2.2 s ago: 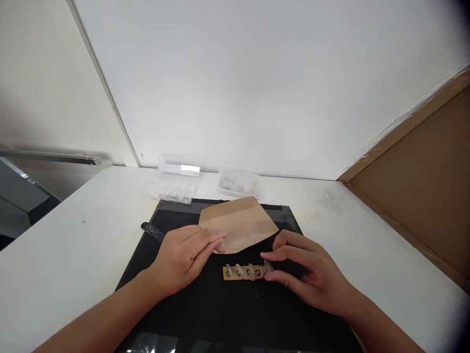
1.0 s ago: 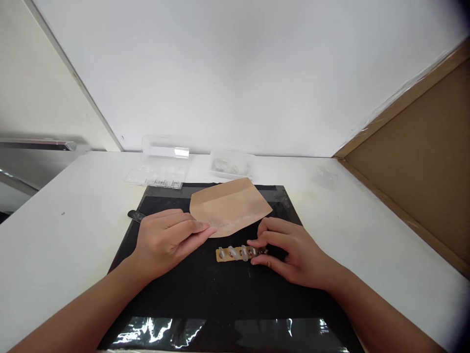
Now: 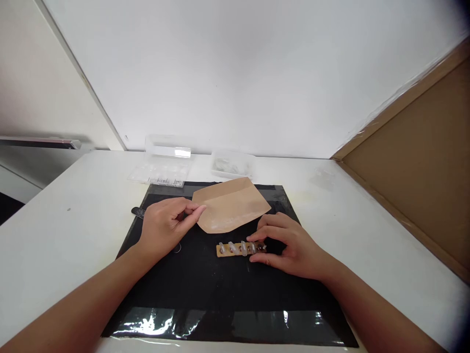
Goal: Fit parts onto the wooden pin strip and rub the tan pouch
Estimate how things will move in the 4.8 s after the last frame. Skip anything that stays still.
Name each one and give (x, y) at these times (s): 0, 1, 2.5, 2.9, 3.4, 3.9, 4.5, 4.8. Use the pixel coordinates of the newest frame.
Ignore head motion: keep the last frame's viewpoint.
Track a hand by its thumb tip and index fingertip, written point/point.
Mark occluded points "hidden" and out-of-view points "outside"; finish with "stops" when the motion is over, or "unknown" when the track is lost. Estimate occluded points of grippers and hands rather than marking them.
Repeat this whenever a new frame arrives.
clear artificial nail tip: (254, 248) (265, 244) (265, 248) (264, 247) (265, 246) (264, 247) hidden hidden
left hand: (202, 208)/(199, 212) (204, 209)/(199, 214) (205, 211)/(200, 214) (205, 211)/(199, 215) (210, 222)/(205, 219) (246, 257)/(259, 255) (263, 258)/(268, 249) (264, 257)/(267, 250)
right hand: (254, 258)/(250, 240) (263, 254)/(267, 241) (262, 256)/(265, 245) (265, 261)/(264, 244) (266, 256)/(266, 244) (267, 256)/(268, 247) (267, 256)/(272, 247) (271, 264)/(271, 245)

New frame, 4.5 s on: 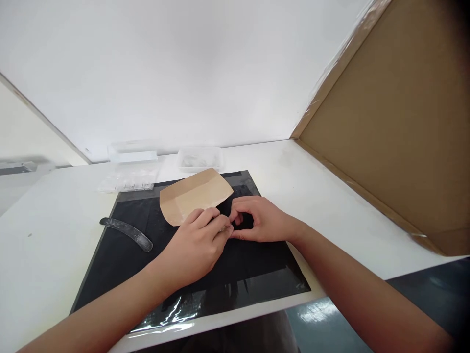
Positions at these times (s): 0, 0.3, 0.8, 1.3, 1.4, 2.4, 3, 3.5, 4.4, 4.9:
left hand: (226, 238)/(231, 229) (226, 236)/(230, 230) (227, 234)/(227, 234) (227, 234)/(226, 233) (226, 233)/(226, 232) (191, 203)/(195, 200) (106, 188)/(108, 164) (114, 189)/(117, 185) (122, 195)/(125, 191) (119, 193)/(124, 190)
right hand: (230, 235)/(235, 227) (234, 242)/(235, 225) (234, 238)/(234, 223) (234, 235)/(233, 221) (234, 233)/(233, 220) (236, 200)/(238, 206) (252, 176)/(255, 162) unknown

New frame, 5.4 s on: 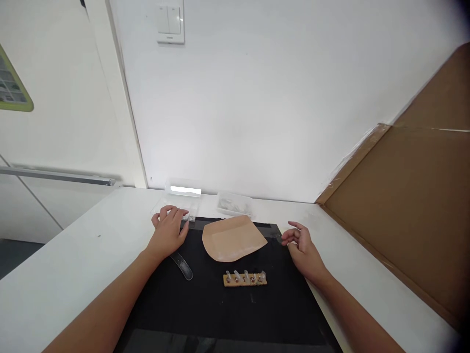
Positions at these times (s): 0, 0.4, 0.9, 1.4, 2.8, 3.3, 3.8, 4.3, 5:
curved black nail file: (181, 264) (181, 264) (181, 264) (181, 264) (181, 264) (181, 264) (186, 258) (170, 269) (206, 224)
small clear plastic box: (235, 205) (237, 205) (242, 205) (246, 204) (241, 208) stops
clear artificial nail tip: hidden hidden hidden hidden (258, 208) (259, 209) (268, 210) (265, 208) (248, 217)
left hand: (186, 222)/(188, 215) (186, 224)/(188, 217) (189, 225)/(191, 219) (188, 225)/(190, 219) (189, 225)/(191, 220) (191, 227)/(192, 218) (188, 269)/(191, 255) (193, 256)/(185, 260) (204, 230)/(202, 235)
right hand: (289, 241)/(289, 223) (258, 214)/(255, 205) (257, 216)/(254, 216) (263, 218)/(254, 210) (262, 208)/(259, 204) (262, 208)/(259, 207) (270, 205)/(269, 205) (268, 206)/(269, 204) (252, 217)/(248, 216)

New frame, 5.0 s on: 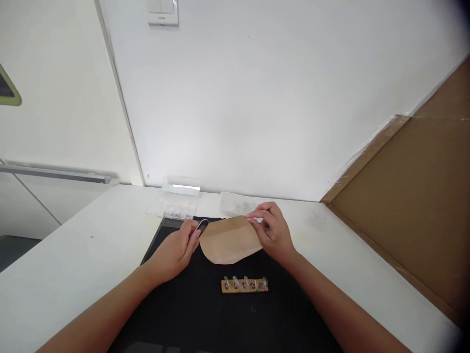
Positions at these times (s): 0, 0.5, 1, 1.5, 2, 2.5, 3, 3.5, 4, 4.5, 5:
curved black nail file: (201, 227) (212, 243) (214, 237) (218, 239) (214, 244) (219, 247) (223, 245) (226, 238) (226, 235) stops
clear artificial nail tip: (248, 218) (234, 233) (236, 228) (226, 240) (233, 242) (228, 240) (232, 238) (229, 239) (227, 238) (225, 239) (227, 235)
left hand: (200, 232)/(198, 237) (207, 246)/(207, 245) (208, 244)/(214, 235) (211, 248)/(222, 238) (215, 247)/(223, 236) (220, 251)/(229, 249) (220, 252)/(232, 241) (217, 249)/(228, 238) (215, 249)/(226, 233) stops
right hand: (252, 218)/(248, 217) (240, 235)/(242, 235) (237, 233)/(235, 228) (231, 240)/(224, 236) (237, 239)/(237, 244) (232, 239)/(231, 243) (237, 239)/(236, 243) (233, 238)/(234, 246) (233, 236)/(232, 244) stops

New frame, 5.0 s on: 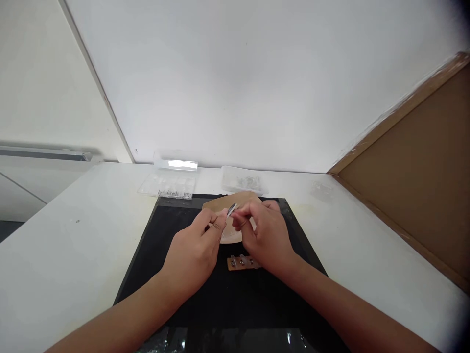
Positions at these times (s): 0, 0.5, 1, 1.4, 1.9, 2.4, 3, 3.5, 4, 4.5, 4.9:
curved black nail file: (231, 211) (227, 213) (192, 201) (184, 214) (174, 232) (174, 232) (174, 232) (174, 232) hidden hidden hidden
clear artificial nail tip: (233, 214) (228, 218) (234, 223) (233, 226) (233, 233) (232, 240) (235, 240) (266, 256) stops
left hand: (220, 227)/(232, 210) (218, 226)/(233, 213) (192, 207)/(192, 193) (210, 220)/(218, 219) (227, 234)/(232, 233) (232, 237)/(236, 240) (233, 240)/(233, 247) (219, 236)/(235, 227) (219, 261)/(227, 224) stops
right hand: (237, 211)/(239, 221) (231, 215)/(236, 226) (236, 220)/(241, 225) (235, 224)/(245, 228) (237, 230)/(247, 238) (232, 243)/(243, 246) (232, 245)/(240, 237) (263, 263)/(269, 252) (265, 272)/(273, 260) (264, 269)/(270, 257) (264, 270)/(269, 258)

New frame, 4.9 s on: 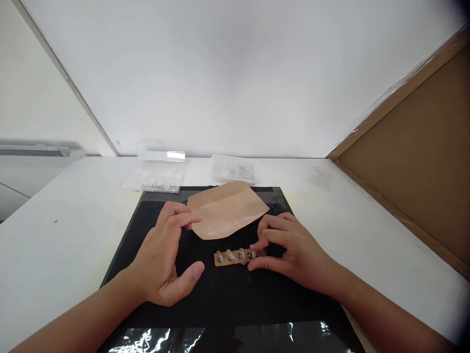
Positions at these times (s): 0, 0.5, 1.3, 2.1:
left hand: (199, 259)/(203, 219) (200, 265)/(204, 221) (202, 280)/(208, 227) (202, 289)/(211, 232)

